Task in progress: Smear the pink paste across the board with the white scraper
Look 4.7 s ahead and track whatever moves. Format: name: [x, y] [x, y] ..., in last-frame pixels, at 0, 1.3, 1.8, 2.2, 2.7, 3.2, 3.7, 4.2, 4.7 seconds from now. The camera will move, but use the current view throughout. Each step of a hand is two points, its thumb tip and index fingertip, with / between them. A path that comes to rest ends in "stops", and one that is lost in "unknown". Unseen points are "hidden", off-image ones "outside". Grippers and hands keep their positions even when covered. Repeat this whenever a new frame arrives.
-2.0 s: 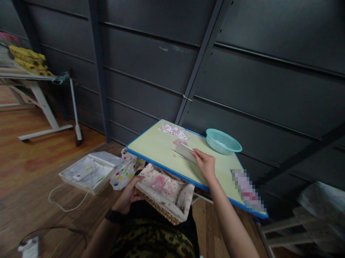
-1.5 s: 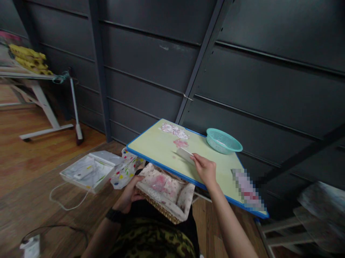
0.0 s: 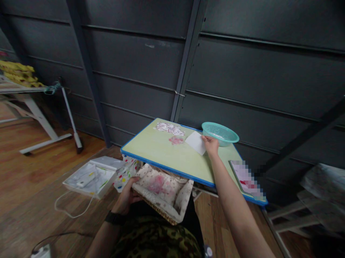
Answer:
white plastic scraper: [196, 143] [188, 147] [182, 150] [185, 147] [182, 150] [171, 159] [198, 136] [194, 139] [190, 138]
right hand: [202, 135]/[202, 138] [193, 139]/[192, 143] [185, 142]/[185, 145] [190, 139]/[190, 144] [185, 143]/[186, 147] [174, 153]/[175, 157] [206, 132]/[203, 135] [200, 138]/[199, 138] [196, 140]/[194, 140]

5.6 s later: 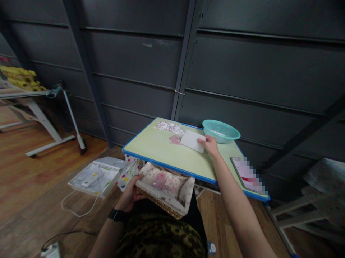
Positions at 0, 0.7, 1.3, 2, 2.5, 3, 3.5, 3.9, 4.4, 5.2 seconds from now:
white plastic scraper: [193, 140] [193, 143] [191, 146] [188, 146] [185, 150] [179, 154] [189, 140] [190, 140] [180, 140] [189, 143]
right hand: [198, 138]/[200, 142] [197, 140]/[201, 143] [195, 143]/[199, 144] [192, 146]/[195, 146] [190, 152]/[194, 148] [184, 152]/[185, 150] [195, 136]/[196, 136] [195, 137]/[195, 137] [186, 137]/[186, 136] [193, 138]/[194, 138]

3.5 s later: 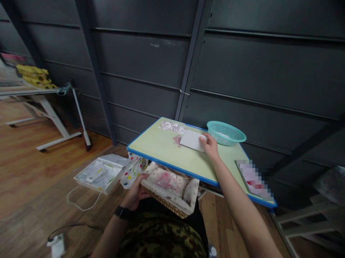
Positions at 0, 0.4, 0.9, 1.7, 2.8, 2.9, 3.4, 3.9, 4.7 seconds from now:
white plastic scraper: [192, 140] [193, 141] [184, 140] [193, 144] [182, 159] [182, 156] [188, 143] [194, 144] [192, 143]
right hand: [199, 137]/[199, 137] [198, 138]/[199, 138] [190, 137]/[189, 136] [197, 139]/[198, 138] [187, 157]/[192, 154] [187, 153]/[190, 150] [193, 140]/[193, 140] [198, 140]/[198, 140] [196, 139]/[197, 139]

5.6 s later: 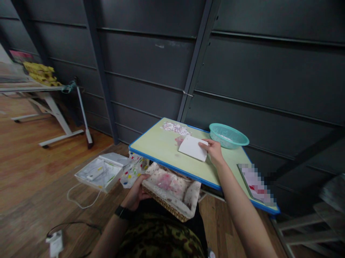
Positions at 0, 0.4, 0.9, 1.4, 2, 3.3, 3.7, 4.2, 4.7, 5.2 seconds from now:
white plastic scraper: [194, 148] [190, 151] [188, 151] [184, 156] [191, 143] [191, 146] [192, 149] [183, 153] [188, 144] [199, 142]
right hand: [198, 144]/[199, 143] [195, 147]/[195, 146] [193, 148]/[197, 147] [187, 151]/[191, 151] [196, 140]/[197, 139] [196, 142]/[197, 142] [197, 145]/[199, 145] [186, 149]/[190, 149] [192, 143]/[194, 144] [208, 137]/[207, 139]

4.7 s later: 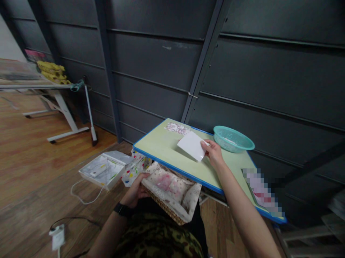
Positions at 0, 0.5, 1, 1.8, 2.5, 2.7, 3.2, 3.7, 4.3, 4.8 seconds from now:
white plastic scraper: [192, 145] [203, 145] [202, 147] [201, 150] [199, 148] [198, 150] [191, 153] [189, 155] [200, 144] [196, 146]
right hand: [197, 145]/[198, 146] [213, 140]/[211, 142] [210, 141]/[208, 143] [208, 142]/[207, 144] [207, 142]/[206, 144] [204, 144]/[204, 145] [196, 149]/[201, 152] [194, 151]/[200, 153] [207, 139]/[207, 141] [204, 141]/[203, 143]

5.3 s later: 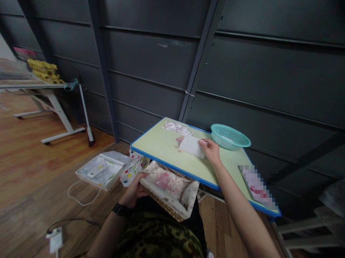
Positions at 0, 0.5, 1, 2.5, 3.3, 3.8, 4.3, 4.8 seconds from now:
white plastic scraper: [192, 146] [192, 148] [184, 157] [180, 160] [203, 142] [199, 145] [194, 146] [191, 145]
right hand: [200, 140]/[199, 143] [198, 141]/[198, 144] [188, 153]/[193, 154] [184, 153]/[185, 153] [210, 137]/[209, 140] [206, 138]/[206, 142] [200, 140]/[200, 143] [198, 141]/[197, 142]

